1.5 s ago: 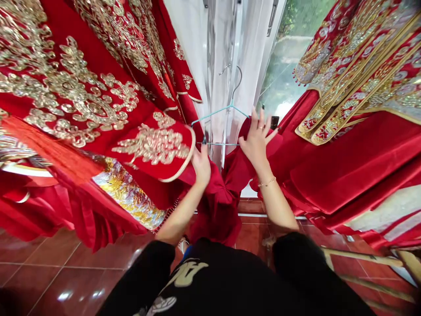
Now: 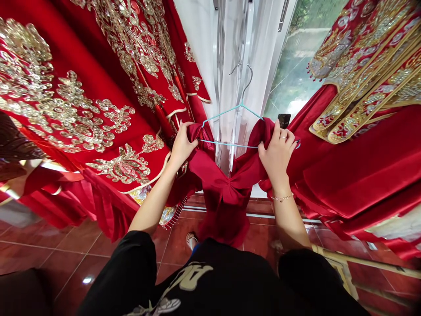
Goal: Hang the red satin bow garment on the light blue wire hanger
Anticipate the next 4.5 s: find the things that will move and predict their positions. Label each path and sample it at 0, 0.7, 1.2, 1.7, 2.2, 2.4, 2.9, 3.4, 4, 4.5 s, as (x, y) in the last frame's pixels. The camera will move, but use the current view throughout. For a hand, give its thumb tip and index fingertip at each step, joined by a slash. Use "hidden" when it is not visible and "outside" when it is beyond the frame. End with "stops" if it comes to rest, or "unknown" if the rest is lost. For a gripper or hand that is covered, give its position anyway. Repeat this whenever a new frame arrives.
red satin bow garment: (226, 193) (229, 191) (228, 190) (226, 184) (227, 184) (228, 184) (227, 187) (229, 189) (237, 192) (239, 187)
left hand: (195, 141)/(194, 124) (193, 145)/(195, 133) (194, 147)/(198, 133) (189, 136)/(193, 124) (188, 139)/(191, 130) (188, 140)/(192, 132) (187, 140)/(194, 129) (190, 136)/(190, 132) (191, 136)/(194, 128) (184, 129)/(190, 130)
right hand: (262, 143)/(276, 121) (267, 139)/(271, 121) (270, 137)/(270, 123) (272, 137)/(270, 133) (278, 137)/(275, 135) (276, 139)/(273, 133) (281, 138)/(280, 129) (290, 139)/(287, 136) (291, 145)/(293, 141) (306, 153)/(308, 154)

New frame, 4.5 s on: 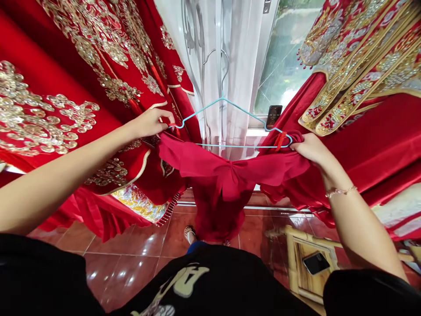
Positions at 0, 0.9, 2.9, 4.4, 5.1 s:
red satin bow garment: (225, 184) (226, 194) (215, 214) (225, 216) (206, 211)
light blue wire hanger: (224, 126) (212, 129) (224, 126) stops
left hand: (165, 126)/(172, 127) (156, 160)/(166, 154) unknown
right hand: (292, 147)/(294, 148) (283, 152)/(282, 145) (255, 192)/(258, 193) (261, 199)/(265, 203) (232, 199)/(219, 194)

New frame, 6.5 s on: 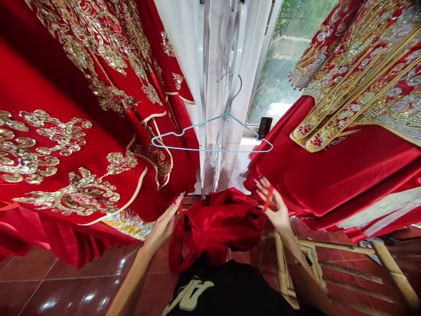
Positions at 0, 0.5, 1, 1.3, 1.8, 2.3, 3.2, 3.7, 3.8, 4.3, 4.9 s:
red satin bow garment: (218, 224) (218, 215) (213, 199) (205, 198) (209, 208) (215, 209) (218, 203) (226, 196) (228, 193) (215, 201) (212, 208)
right hand: (256, 204)/(264, 183) (281, 171)/(289, 158) (262, 140)/(261, 129) (263, 143)/(263, 130) (268, 157)/(269, 144) (248, 179)/(247, 177) (251, 167)/(254, 166) (250, 122)/(249, 123) (250, 120)/(251, 123) (246, 165)/(247, 166) (253, 198)/(256, 194)

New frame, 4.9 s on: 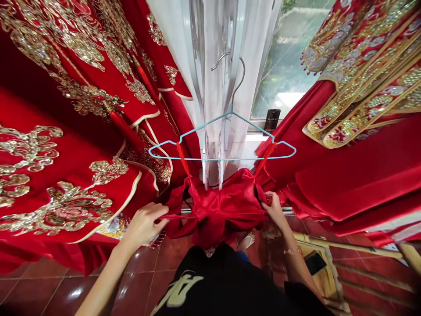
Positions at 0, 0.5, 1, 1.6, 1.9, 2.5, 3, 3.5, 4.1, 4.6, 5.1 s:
red satin bow garment: (217, 213) (215, 214) (215, 214) (220, 206) (216, 204) (213, 197) (214, 198) (218, 199) (223, 204) (222, 192) (223, 197)
light blue wire hanger: (227, 140) (227, 140) (227, 140) (226, 140) (227, 141) (238, 136) (235, 137) (227, 139) (227, 139) (227, 139) (231, 141)
left hand: (166, 214)/(165, 220) (165, 203)/(154, 197) (137, 186)/(137, 178) (151, 165)/(145, 154) (153, 165)/(148, 154) (158, 142)/(139, 118) (189, 143)/(199, 122) (171, 176)/(173, 167) (171, 194)/(171, 192) (155, 162)/(145, 168) (198, 132)/(186, 135)
right hand: (261, 201)/(265, 196) (277, 197)/(276, 195) (290, 178)/(331, 161) (280, 152)/(305, 99) (275, 155)/(271, 138) (284, 139)/(287, 143) (281, 141)/(282, 143) (306, 160)/(301, 150) (281, 163)/(267, 156) (296, 144)/(289, 142) (292, 140)/(293, 141)

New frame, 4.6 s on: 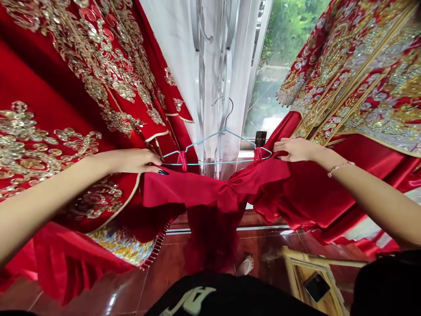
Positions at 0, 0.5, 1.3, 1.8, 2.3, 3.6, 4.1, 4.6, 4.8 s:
red satin bow garment: (217, 197) (218, 200) (215, 191) (217, 192) (211, 200) (213, 204) (214, 198) (213, 208) (214, 206)
left hand: (162, 170)/(152, 175) (199, 146)/(189, 148) (266, 160)/(266, 154) (253, 161)/(256, 164) (245, 160)/(253, 162) (186, 207)/(184, 209) (167, 192)/(160, 179) (179, 162)/(183, 134) (176, 164)/(181, 143)
right hand: (277, 157)/(272, 156) (274, 154)/(275, 154) (280, 162)/(274, 163) (255, 141)/(260, 143) (246, 149)/(235, 144) (246, 201)/(249, 206) (280, 176)/(285, 171) (251, 161)/(253, 142) (261, 161)/(255, 151)

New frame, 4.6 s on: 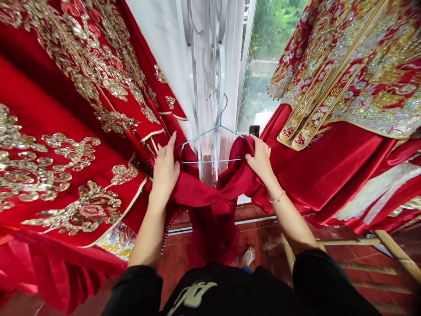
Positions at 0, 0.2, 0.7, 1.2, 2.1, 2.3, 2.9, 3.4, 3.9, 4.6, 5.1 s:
red satin bow garment: (214, 200) (215, 198) (213, 199) (211, 196) (216, 202) (216, 203) (219, 196) (219, 224) (220, 241) (222, 235) (213, 233)
left hand: (176, 158)/(178, 129) (174, 160)/(177, 138) (174, 157)/(177, 141) (170, 155)/(174, 140) (177, 150)/(182, 137) (167, 151)/(172, 146) (168, 141)/(165, 140) (163, 207)/(175, 207) (177, 251)/(183, 253) (204, 222)/(214, 212) (231, 217)/(227, 217)
right hand: (248, 152)/(248, 133) (257, 151)/(250, 142) (252, 153)/(246, 137) (255, 147)/(251, 139) (261, 150)/(260, 146) (263, 150)/(262, 148) (279, 165)/(278, 162) (261, 205)/(264, 199) (249, 217)/(249, 209) (244, 216)/(247, 209) (233, 214)/(236, 203)

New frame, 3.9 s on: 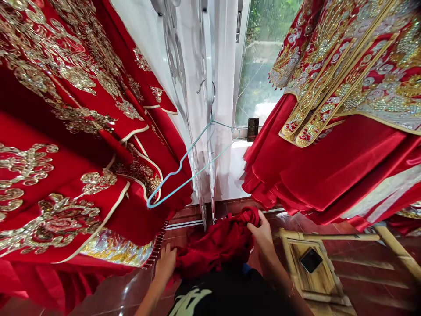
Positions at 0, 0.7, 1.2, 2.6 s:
red satin bow garment: (217, 244) (218, 242) (206, 242) (201, 247)
left hand: (173, 255)/(179, 255) (199, 229)/(209, 216) (227, 225)/(223, 223) (225, 229)/(223, 236)
right hand: (247, 223)/(247, 214) (240, 223)/(245, 215) (228, 224)/(232, 209) (225, 233)/(216, 235)

